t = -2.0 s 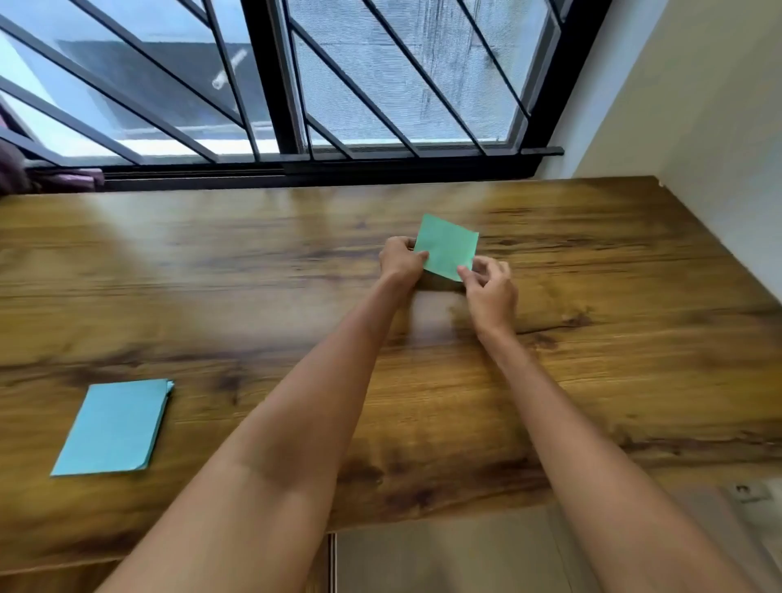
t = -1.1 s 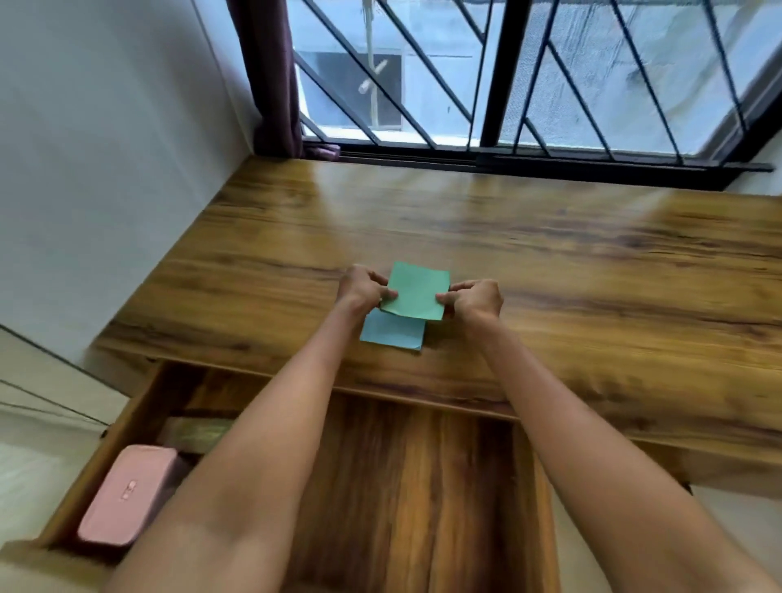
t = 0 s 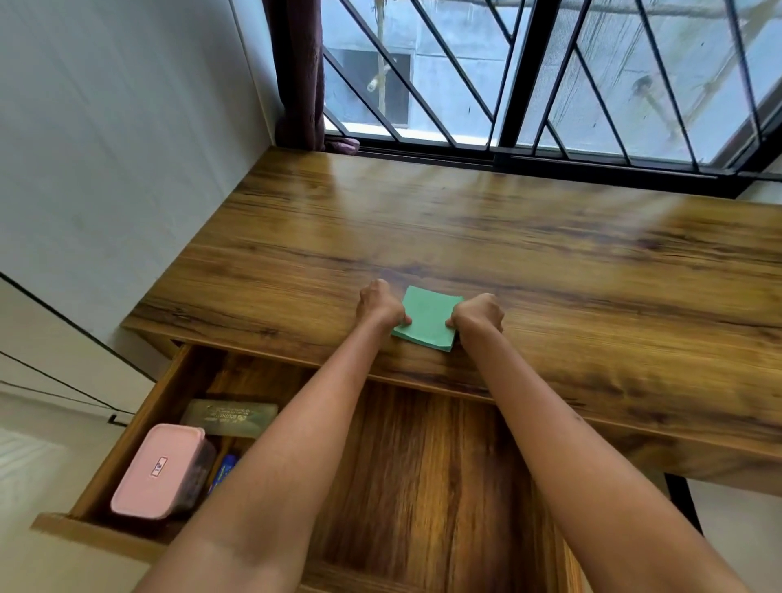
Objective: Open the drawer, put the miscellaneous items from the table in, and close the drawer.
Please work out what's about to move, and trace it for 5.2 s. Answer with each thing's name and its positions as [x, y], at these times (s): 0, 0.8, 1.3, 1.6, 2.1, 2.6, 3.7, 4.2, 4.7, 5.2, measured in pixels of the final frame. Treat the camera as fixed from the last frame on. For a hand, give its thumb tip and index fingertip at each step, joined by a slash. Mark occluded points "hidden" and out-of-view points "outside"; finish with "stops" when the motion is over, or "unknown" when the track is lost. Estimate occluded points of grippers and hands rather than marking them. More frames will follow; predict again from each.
green sticky note pad: [428, 317] [327, 357] [299, 452] [304, 473] [306, 482] [284, 508] [284, 508] hidden hidden hidden
wooden drawer: [354, 471] [354, 471] [354, 471] [354, 471] [354, 471] [354, 471] [377, 411] [385, 384] stops
left hand: [413, 319]/[392, 305] [312, 370]/[309, 344] [280, 451]/[273, 427] [288, 472]/[276, 451] [276, 461]/[277, 450] [322, 548]/[313, 544] [337, 485]/[343, 393] [338, 400]/[358, 353] [334, 370]/[339, 371] [370, 383]/[349, 366]
right hand: [459, 316]/[470, 309] [348, 373]/[356, 353] [328, 458]/[340, 442] [336, 480]/[348, 468] [329, 471]/[346, 476] [339, 513]/[342, 510] [365, 501]/[423, 409] [391, 426]/[415, 367] [417, 388]/[416, 383] [398, 405]/[417, 375]

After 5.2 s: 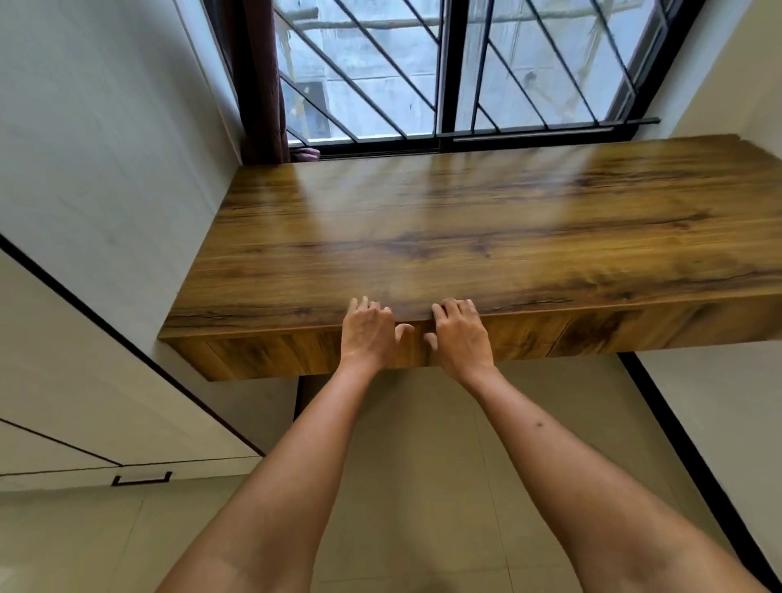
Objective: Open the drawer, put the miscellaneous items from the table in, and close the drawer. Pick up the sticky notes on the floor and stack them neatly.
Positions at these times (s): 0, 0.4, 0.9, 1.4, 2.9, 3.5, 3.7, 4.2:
left hand: [407, 323]/[383, 318] [503, 317]/[493, 268] [732, 397]/[738, 350] outside outside outside outside outside
right hand: [432, 338]/[440, 311] [523, 344]/[561, 302] [742, 425]/outside outside outside outside outside outside

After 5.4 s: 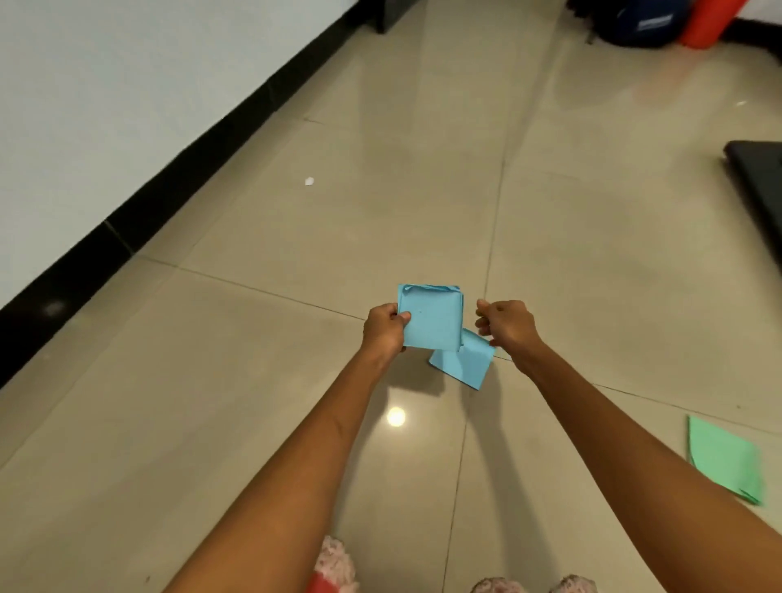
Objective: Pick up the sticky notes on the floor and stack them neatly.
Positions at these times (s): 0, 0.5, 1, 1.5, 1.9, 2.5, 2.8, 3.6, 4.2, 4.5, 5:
blue sticky note pad with curled edge: [430, 318] [442, 323] [464, 330] [578, 377] [638, 400] [624, 398] hidden hidden hidden hidden hidden
blue sticky note pad with curled edge: [464, 361] [458, 366] [531, 343] [636, 398] [672, 432] [656, 428] [641, 412] [605, 398] [622, 414] [616, 415] [611, 420]
left hand: [404, 313]/[413, 315] [417, 316]/[425, 318] [438, 323]/[445, 328] [565, 376]/[580, 376] [633, 409]/[655, 421] [650, 407]/[647, 410] [652, 400]/[637, 386] [611, 376]/[613, 373] [680, 425]/[665, 416] [652, 422]/[655, 417] [604, 406]/[609, 407]
right hand: [480, 303]/[476, 321] [470, 373]/[490, 345] [556, 341]/[552, 335] [674, 390]/[673, 389] [714, 418]/[721, 427] [699, 406]/[718, 404] [687, 393]/[691, 380] [577, 429]/[621, 361] [600, 446]/[639, 370] [598, 449]/[639, 374] [698, 418]/[747, 420]

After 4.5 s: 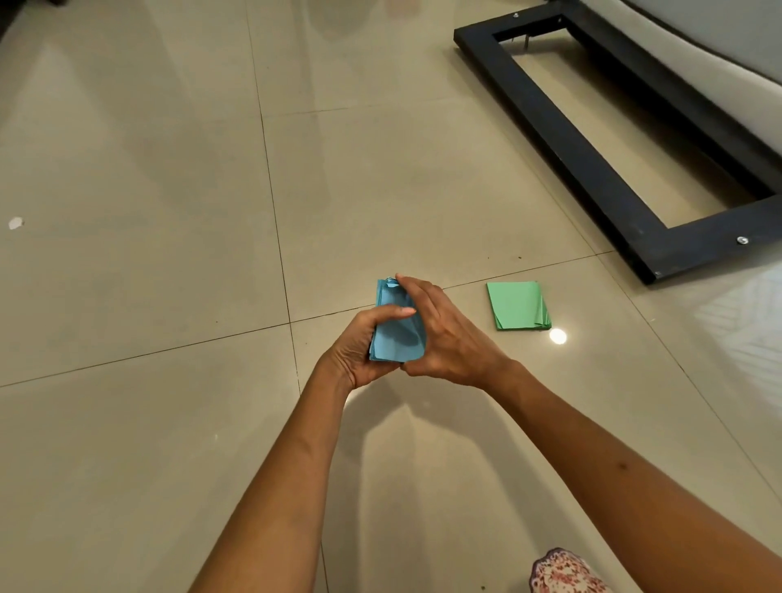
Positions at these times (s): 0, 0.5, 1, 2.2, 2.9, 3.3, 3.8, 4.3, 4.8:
blue sticky note pad with curled edge: [400, 323] [418, 324] [426, 311] [363, 290] [353, 286] hidden hidden hidden hidden
green sticky note pad with creased corner: [518, 306] [518, 306] [512, 308] [403, 292] [392, 292] [385, 301] [387, 303] [382, 331] [412, 234]
left hand: [420, 315]/[425, 308] [406, 315]/[410, 314] [414, 306]/[418, 299] [389, 302]/[393, 280] [370, 291]/[379, 281] [368, 309]/[372, 280] [365, 307]/[371, 286] [343, 339]/[353, 327] [375, 229]/[381, 245]
right hand: [400, 360]/[402, 276] [477, 286]/[514, 268] [502, 318]/[542, 312] [408, 303]/[423, 290] [395, 300]/[415, 293] [396, 313]/[405, 296] [401, 308]/[413, 277] [414, 325]/[406, 318] [442, 231]/[432, 231]

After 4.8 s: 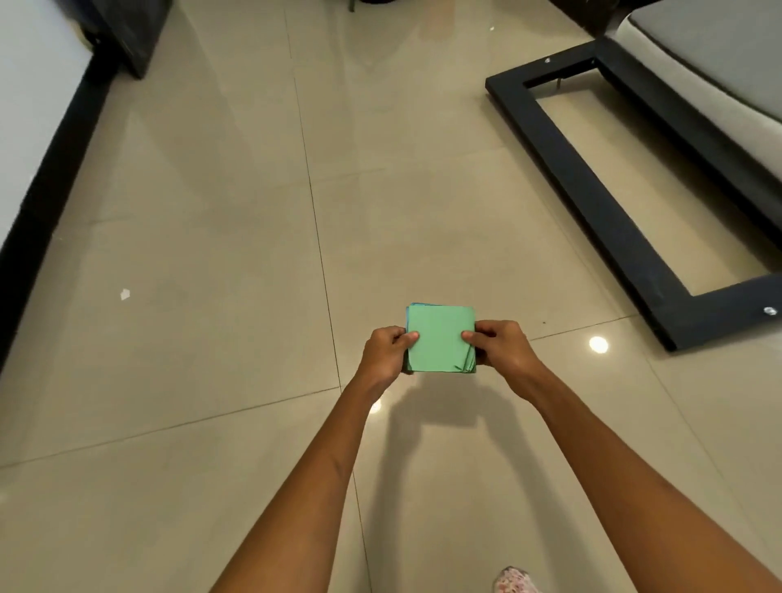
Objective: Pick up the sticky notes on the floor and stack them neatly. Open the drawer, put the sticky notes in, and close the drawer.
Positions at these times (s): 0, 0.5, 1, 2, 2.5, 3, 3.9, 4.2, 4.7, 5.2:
green sticky note pad with creased corner: [441, 339] [525, 222] outside hidden hidden hidden hidden hidden hidden hidden
left hand: [411, 334]/[416, 346] [475, 194]/[480, 218] outside/[658, 1] unknown
right hand: [467, 337]/[458, 334] [585, 210]/[567, 218] outside unknown

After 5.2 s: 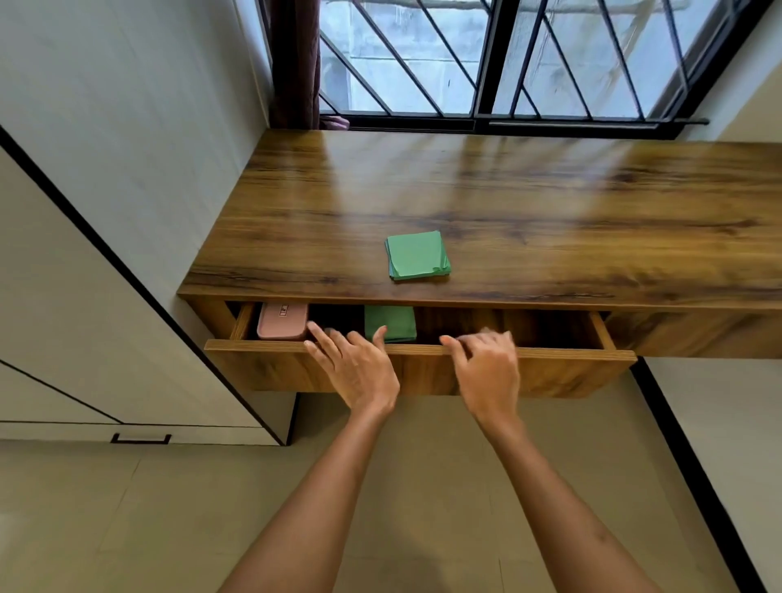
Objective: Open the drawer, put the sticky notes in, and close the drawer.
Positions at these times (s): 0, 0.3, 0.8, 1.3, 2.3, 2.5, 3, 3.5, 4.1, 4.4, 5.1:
wooden drawer: [425, 347] [425, 352] [429, 379] [430, 379] [431, 385] stops
green sticky note pad with creased corner: [417, 256] [417, 256] [417, 256] [417, 256] [415, 256] [416, 257] [416, 268] [391, 365] [390, 383] stops
left hand: [383, 325]/[357, 347] [404, 346]/[393, 346] [411, 399]/[402, 396] [403, 345]/[397, 360] [393, 260]/[381, 256] [400, 256]/[382, 253] [396, 270]/[392, 267] [371, 368]/[360, 364] [367, 382]/[355, 376] [364, 379]/[356, 375] [388, 365]/[375, 362]
right hand: [446, 337]/[459, 335] [449, 357]/[450, 345] [453, 413]/[455, 400] [456, 438]/[459, 417] [421, 259]/[444, 250] [422, 260]/[445, 253] [427, 268]/[437, 265] [408, 366]/[420, 365] [411, 376]/[421, 377] [409, 379]/[419, 380] [413, 368]/[429, 374]

